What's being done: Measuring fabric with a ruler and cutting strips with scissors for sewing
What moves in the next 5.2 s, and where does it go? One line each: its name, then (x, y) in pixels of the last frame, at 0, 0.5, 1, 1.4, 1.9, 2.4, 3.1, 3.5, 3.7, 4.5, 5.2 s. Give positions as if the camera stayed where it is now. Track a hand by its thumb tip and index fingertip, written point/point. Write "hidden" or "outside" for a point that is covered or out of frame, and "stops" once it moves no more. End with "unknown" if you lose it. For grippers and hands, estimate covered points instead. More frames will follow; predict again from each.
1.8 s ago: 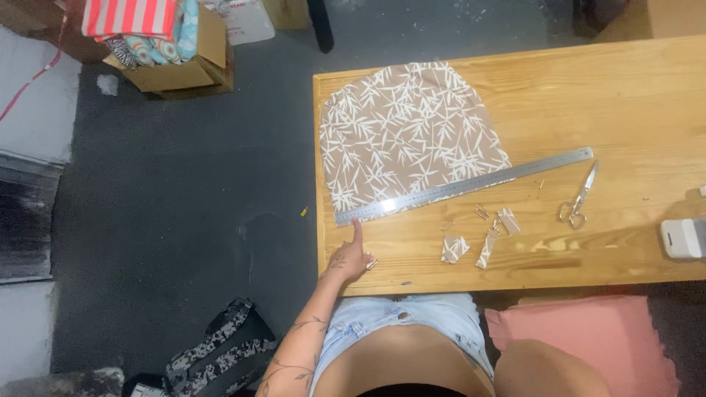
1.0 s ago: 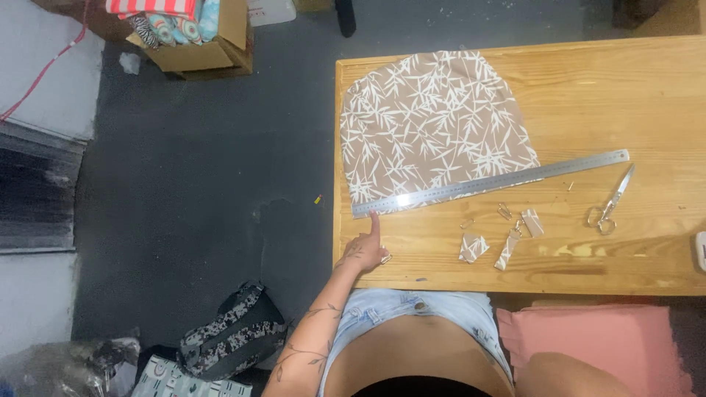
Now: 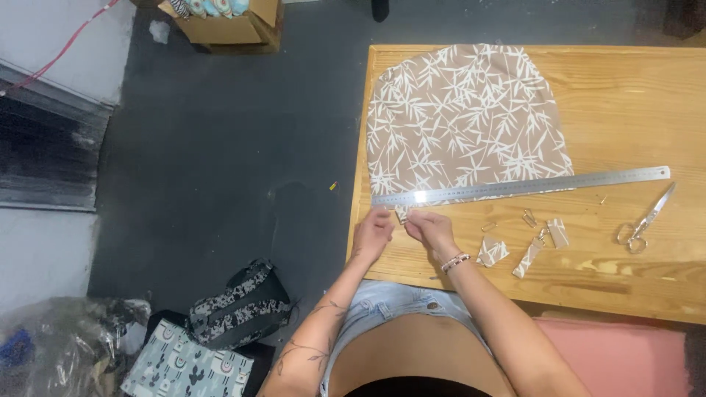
small leaf-print fabric tab with metal ring: (402, 215) (401, 212) (425, 212) (422, 211) (422, 212) hidden hidden hidden hidden (428, 209) (428, 208)
left hand: (392, 225)/(389, 215) (399, 237)/(398, 212) (401, 240)/(400, 217) (413, 242)/(419, 231) (419, 238)/(423, 218) (420, 240)/(431, 211) (427, 247)/(431, 213) (433, 253)/(431, 214) (435, 254)/(430, 212) stops
right hand: (407, 215)/(410, 213) (403, 212)/(408, 210) (428, 212)/(432, 210) (425, 211)/(428, 210) (422, 212)/(426, 212) (427, 211)/(429, 214) (557, 237)/(573, 234) (543, 239)/(560, 236) (544, 233)/(559, 227) (431, 221)/(429, 210) (435, 222)/(432, 209)

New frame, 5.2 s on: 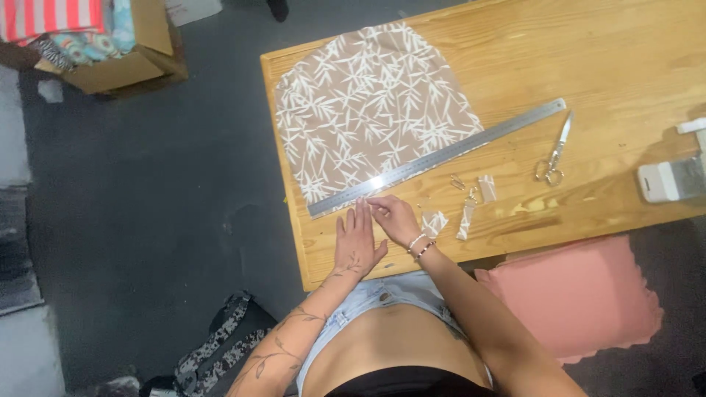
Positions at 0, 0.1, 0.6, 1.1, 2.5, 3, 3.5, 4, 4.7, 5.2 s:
small folded beige fabric tab: (488, 189) (488, 189) (479, 185) (471, 181) (472, 177) (458, 171) (441, 169) stops
left hand: (386, 244)/(366, 205) (389, 248)/(367, 205) (395, 264)/(370, 204) (396, 261)/(370, 203) (396, 256)/(370, 203) (397, 256)/(369, 203) (396, 257)/(369, 205) (398, 259)/(370, 206) (392, 257)/(370, 209) (392, 257)/(369, 209)
right hand: (375, 211)/(368, 200) (387, 204)/(382, 194) (478, 170)/(488, 149) (460, 178)/(463, 169) (479, 171)/(466, 172) (456, 171)/(456, 165) (440, 170)/(444, 167) stops

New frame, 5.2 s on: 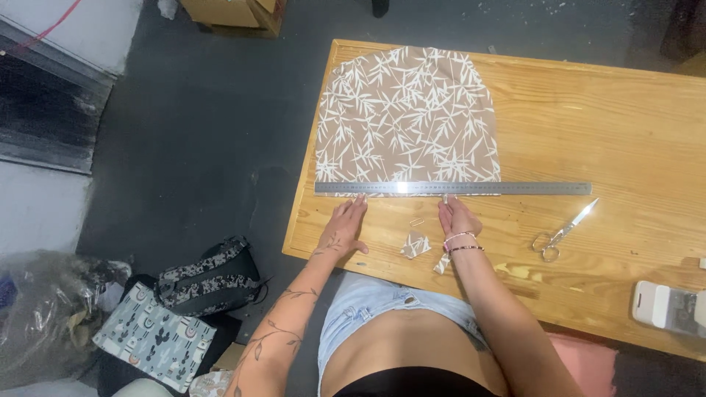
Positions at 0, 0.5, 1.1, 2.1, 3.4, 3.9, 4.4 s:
small folded beige fabric tab: (446, 198) (458, 199) (460, 198) (459, 198) (472, 217) stops
left hand: (367, 255)/(365, 206) (367, 255)/(354, 204) (368, 254)/(354, 204) (368, 255)/(355, 201) (365, 251)/(351, 198) (356, 249)/(344, 207) (349, 236)/(339, 214)
right hand: (448, 197)/(451, 198) (459, 197)/(463, 199) (458, 197)/(465, 198) (458, 196)/(465, 199) (403, 216)/(402, 209) (349, 199)/(357, 200) (351, 200)/(358, 199)

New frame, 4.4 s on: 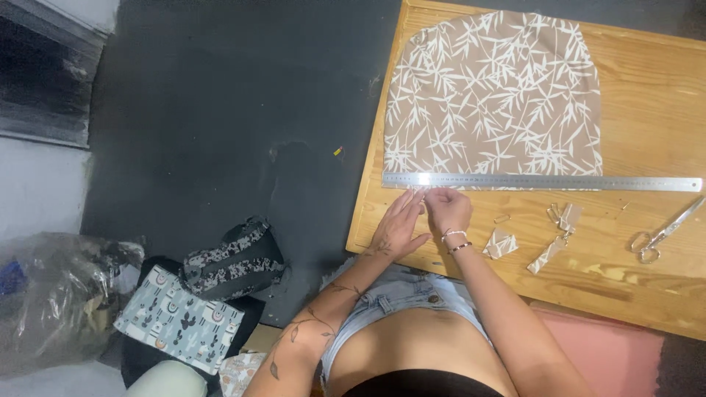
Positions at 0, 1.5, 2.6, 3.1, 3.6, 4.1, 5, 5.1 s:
left hand: (432, 237)/(422, 213) (430, 226)/(426, 198) (519, 296)/(502, 287) unknown
right hand: (425, 194)/(431, 192) (430, 194)/(431, 192) (626, 334)/(620, 332) outside outside outside outside outside

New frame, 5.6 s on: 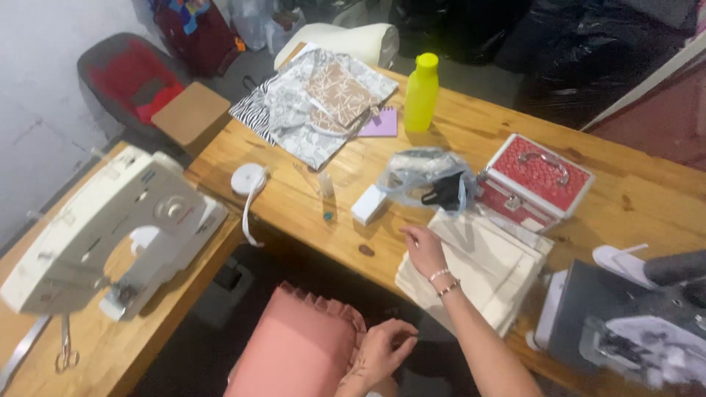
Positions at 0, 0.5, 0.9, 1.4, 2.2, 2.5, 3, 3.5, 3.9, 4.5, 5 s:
cream webbing strap: (419, 171) (405, 156) (408, 156) (496, 99) outside outside outside outside outside hidden hidden
translucent plastic bag of straps: (428, 180) (425, 175) (419, 167) (431, 170) (431, 185) (431, 185) hidden hidden hidden hidden hidden
left hand: (412, 336)/(415, 332) (404, 172)/(396, 165) (397, 158)/(386, 152) (412, 153)/(411, 152) outside outside outside outside outside outside outside
right hand: (408, 235)/(399, 229) (411, 172)/(408, 164) (417, 168)/(414, 161) (534, 104)/(525, 91) (436, 314)/(426, 303) (318, 384)/(298, 368) outside outside outside outside outside

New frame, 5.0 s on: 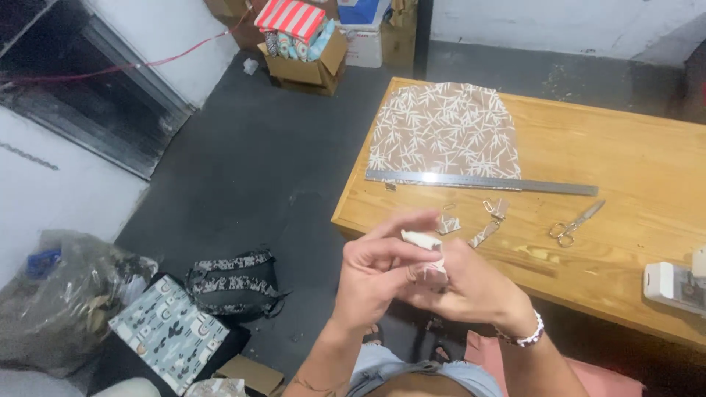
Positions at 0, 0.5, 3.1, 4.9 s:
cream webbing strap: (424, 251) (400, 246) (523, 308) (490, 254)
left hand: (434, 265)/(434, 253) (402, 229)/(402, 222) (447, 302)/(437, 315) (330, 268)/(337, 253)
right hand: (400, 283)/(419, 283) (392, 265)/(395, 271) (624, 295)/(617, 296) unknown

